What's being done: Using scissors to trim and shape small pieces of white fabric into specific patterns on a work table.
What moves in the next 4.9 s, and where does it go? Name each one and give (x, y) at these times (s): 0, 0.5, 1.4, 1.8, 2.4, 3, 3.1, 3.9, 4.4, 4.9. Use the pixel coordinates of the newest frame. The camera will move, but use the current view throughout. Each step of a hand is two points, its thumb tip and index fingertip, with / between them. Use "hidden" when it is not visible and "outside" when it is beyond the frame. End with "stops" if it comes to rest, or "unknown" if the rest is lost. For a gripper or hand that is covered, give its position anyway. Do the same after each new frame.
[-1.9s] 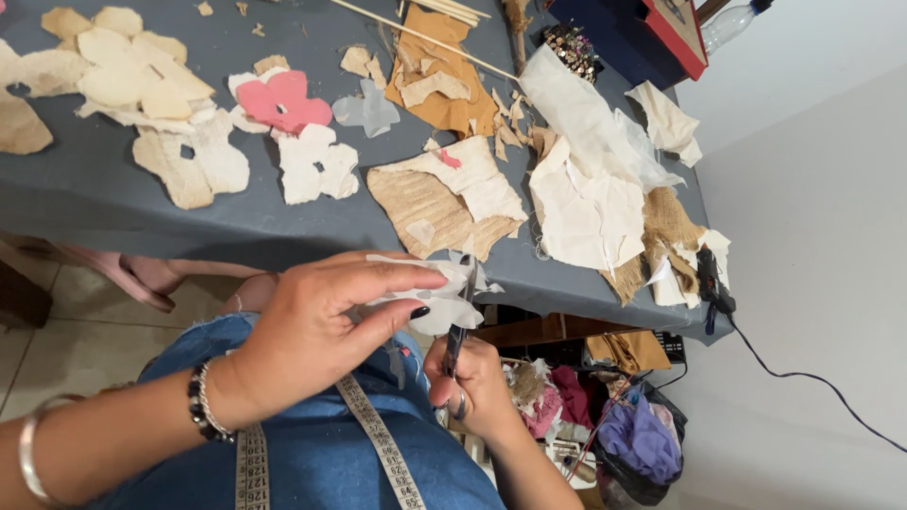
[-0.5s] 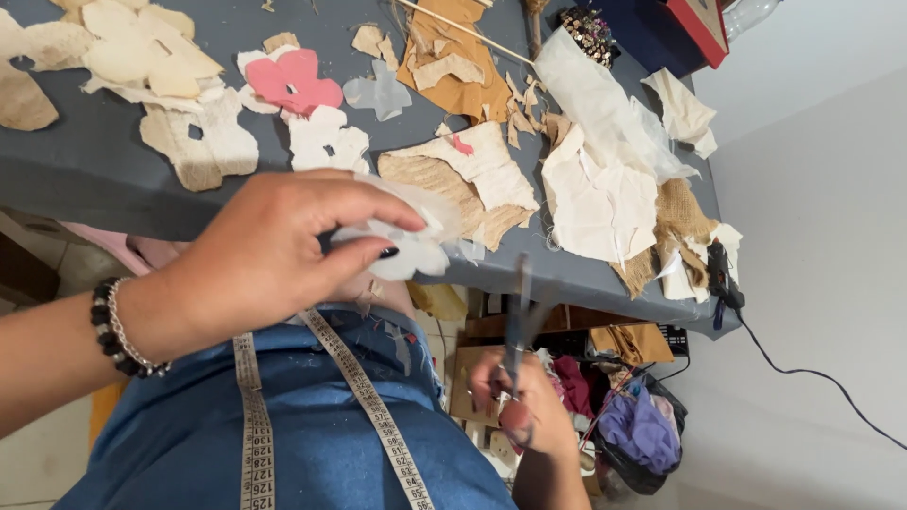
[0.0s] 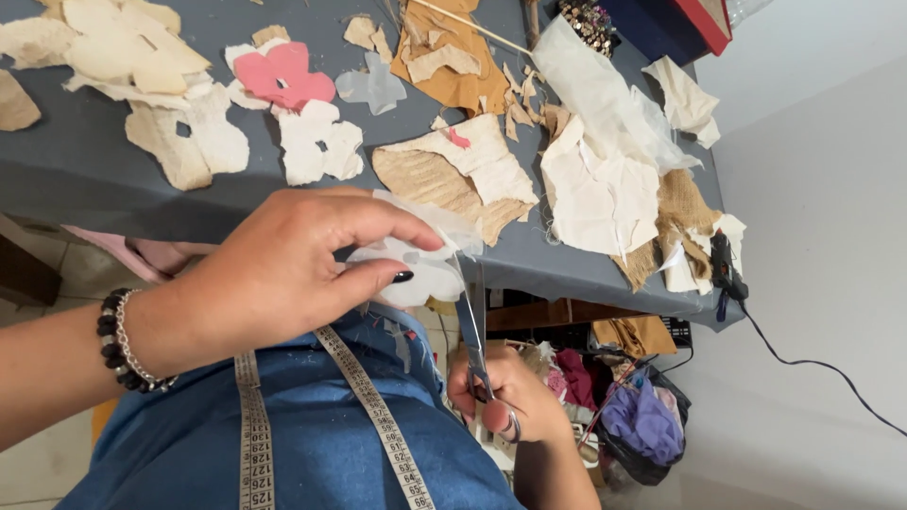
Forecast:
metal scissors: (476, 347) (472, 329) (484, 333) (510, 301) (506, 308) (495, 309) (494, 310) (495, 308) (494, 317) (494, 316)
sheer white fabric flower: (419, 258) (437, 285) (451, 274) (479, 243) (480, 232) (465, 268) (465, 269) (465, 286) (469, 265) (469, 261)
sheer white fabric offcut strip: hidden hidden (380, 258) (357, 118) (346, 102) stops
left hand: (400, 267)/(438, 246) (412, 299)/(440, 294) (393, 277)/(407, 239) (359, 131)/(368, 92) (497, 286)/(467, 196) (484, 269)/(428, 298) (482, 270)/(424, 302) (477, 279)/(460, 305) (473, 263)/(473, 257) (472, 251)/(475, 242)
right hand: (500, 412)/(474, 415) (466, 401)/(461, 381) (477, 394)/(467, 380) (520, 356)/(480, 370) (500, 375)/(462, 375) (481, 371)/(462, 368) (481, 373)/(462, 368) (480, 374)/(465, 361) (476, 370)/(471, 356) (477, 371)/(477, 361)

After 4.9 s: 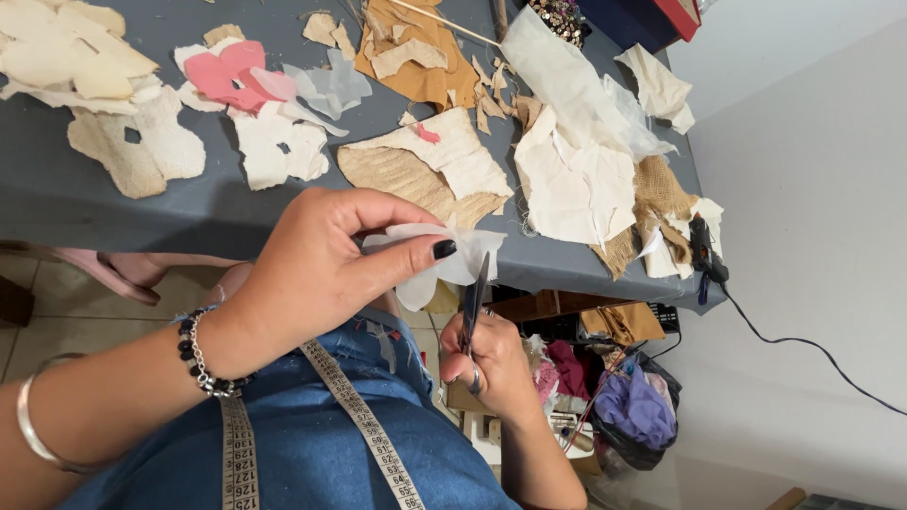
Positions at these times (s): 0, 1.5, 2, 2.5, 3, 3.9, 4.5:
metal scissors: (472, 312) (470, 315) (467, 318) (476, 305) (486, 299) (490, 292) (478, 293)
sheer white fabric flower: (442, 258) (457, 287) (453, 284) (456, 254) (459, 261) (456, 240) (444, 238)
left hand: (440, 248)/(444, 238) (455, 280)/(449, 281) (455, 269)/(453, 264) (456, 244)/(460, 240) (468, 258)/(472, 253) (460, 230)/(426, 255) (442, 227)/(420, 240)
right hand: (456, 368)/(458, 358) (463, 375)/(456, 371) (453, 367)/(456, 357) (462, 369)/(459, 355) (471, 358)/(467, 350) (472, 355)/(471, 352) (465, 354)/(464, 351)

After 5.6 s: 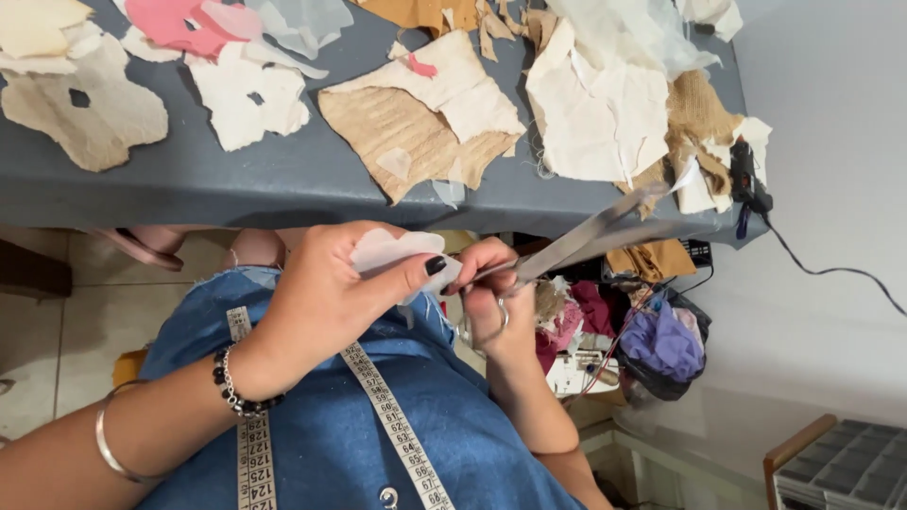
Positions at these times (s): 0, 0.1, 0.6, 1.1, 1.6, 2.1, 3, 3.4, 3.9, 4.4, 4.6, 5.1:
metal scissors: (546, 261) (500, 266) (431, 283) (435, 283) (547, 273) (529, 276) (531, 276) (445, 308) (435, 307) (434, 303) (439, 312) (430, 292)
sheer white fabric flower: (404, 258) (392, 248) (379, 250) (376, 253) (423, 289) (431, 271) (436, 261) (427, 225) (435, 257) (431, 259) (442, 242) (446, 217)
left hand: (431, 266)/(431, 249) (420, 257)/(423, 242) (400, 254)/(381, 280) (399, 261)/(373, 284) (418, 316)/(408, 306) (405, 254)/(395, 271) (397, 263)/(425, 251) (385, 215)/(426, 204) (387, 242)/(442, 249) (393, 243)/(441, 250) (389, 243)/(442, 228) (400, 244)/(422, 219)
right hand: (481, 297)/(462, 280) (484, 346)/(436, 302) (424, 359)/(417, 341) (427, 357)/(427, 341) (454, 288)/(464, 278) (441, 305)/(446, 282) (446, 290)/(454, 288) (440, 374)/(434, 347) (428, 372)/(438, 345) (429, 367)/(441, 350) (442, 376)/(430, 346) (433, 362)/(409, 341)

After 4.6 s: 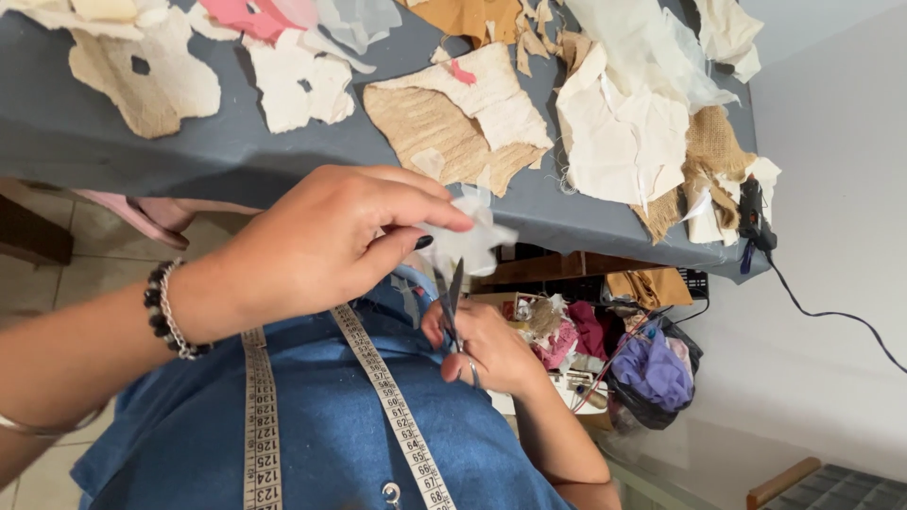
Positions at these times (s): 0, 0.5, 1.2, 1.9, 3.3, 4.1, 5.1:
metal scissors: (451, 309) (446, 287) (448, 275) (510, 287) (487, 316) (463, 324) (446, 303)
sheer white fabric flower: (468, 237) (473, 214) (470, 213) (457, 216) (420, 259) (441, 277) (440, 280)
left hand: (417, 233)/(469, 224) (424, 236)/(450, 213) (430, 240)/(438, 213) (417, 252)/(420, 211) (406, 260)/(426, 215) (434, 277)/(451, 222) (436, 272)/(430, 261)
right hand: (453, 371)/(437, 343) (447, 355)/(419, 335) (446, 341)/(427, 336) (489, 337)/(437, 306) (496, 385)/(485, 358) (467, 382)/(472, 362) (458, 368)/(440, 361)

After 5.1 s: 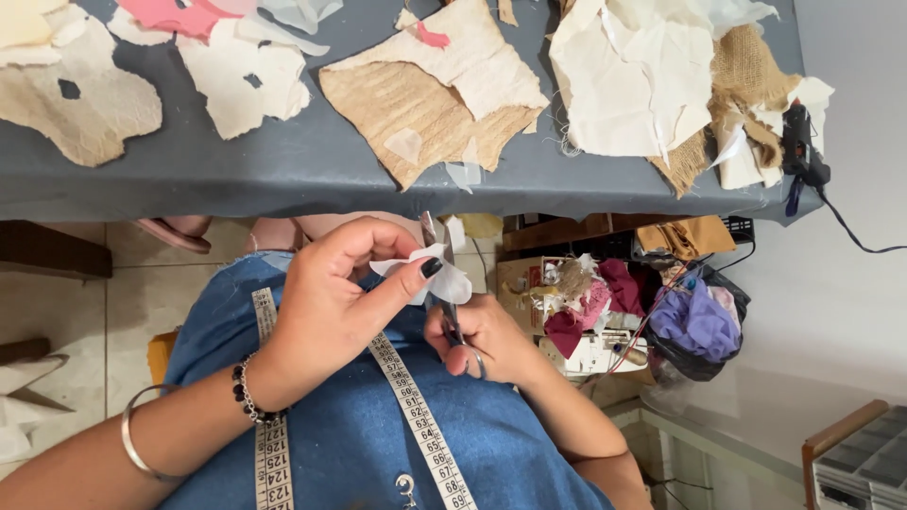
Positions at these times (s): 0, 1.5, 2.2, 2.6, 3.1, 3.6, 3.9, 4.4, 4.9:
metal scissors: (444, 295) (445, 293) (444, 293) (448, 297) (541, 255) (445, 283) (422, 280) stops
sheer white fabric flower: (429, 275) (433, 262) (436, 271) (436, 270) (432, 277) (420, 210) (420, 220) (428, 234) (425, 232)
left hand: (424, 267)/(417, 255) (426, 269)/(422, 251) (428, 270)/(421, 267) (426, 275)/(421, 265) (419, 273)/(428, 249) (390, 238)/(375, 257) (394, 248)/(397, 260) (391, 268)/(391, 267) (395, 256)/(397, 261)
right hand: (458, 366)/(447, 353) (452, 362)/(437, 347) (452, 357)/(443, 350) (455, 359)/(444, 354) (447, 292)/(452, 281) (430, 357)/(409, 315) (412, 365)/(405, 330) (417, 350)/(419, 333) (417, 347)/(423, 334)

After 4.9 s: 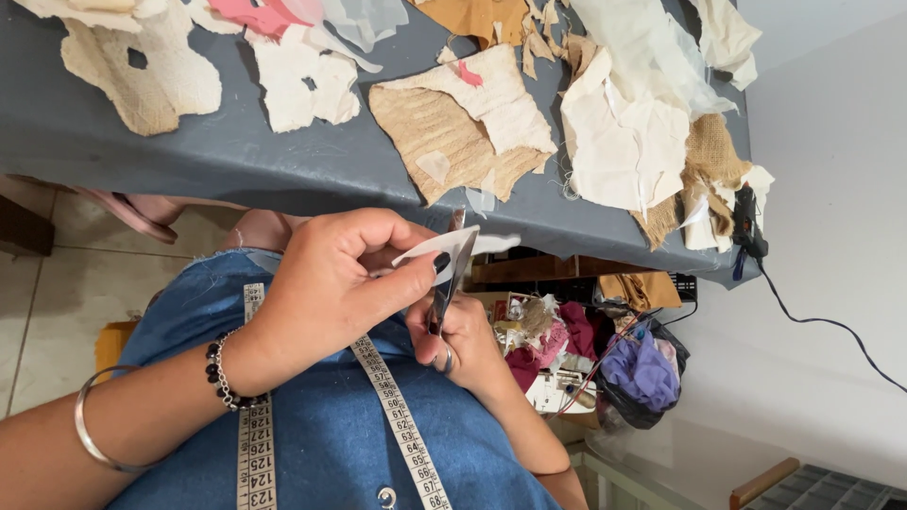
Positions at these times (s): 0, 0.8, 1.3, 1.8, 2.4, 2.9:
metal scissors: (445, 290) (518, 12) outside stops
sheer white fabric flower: (453, 246) (410, 115) (410, 115) (410, 115) (410, 115) hidden
left hand: (427, 264)/(427, 269) (392, 85)/(374, 9) (258, 72)/outside (255, 77)/outside (370, 149)/(425, 56) (561, 358)/(583, 188)
right hand: (433, 353)/(426, 345) (565, 69)/(559, 30) (543, 112)/(531, 80) (542, 130)/(518, 101) outside (628, 277)/(589, 218)

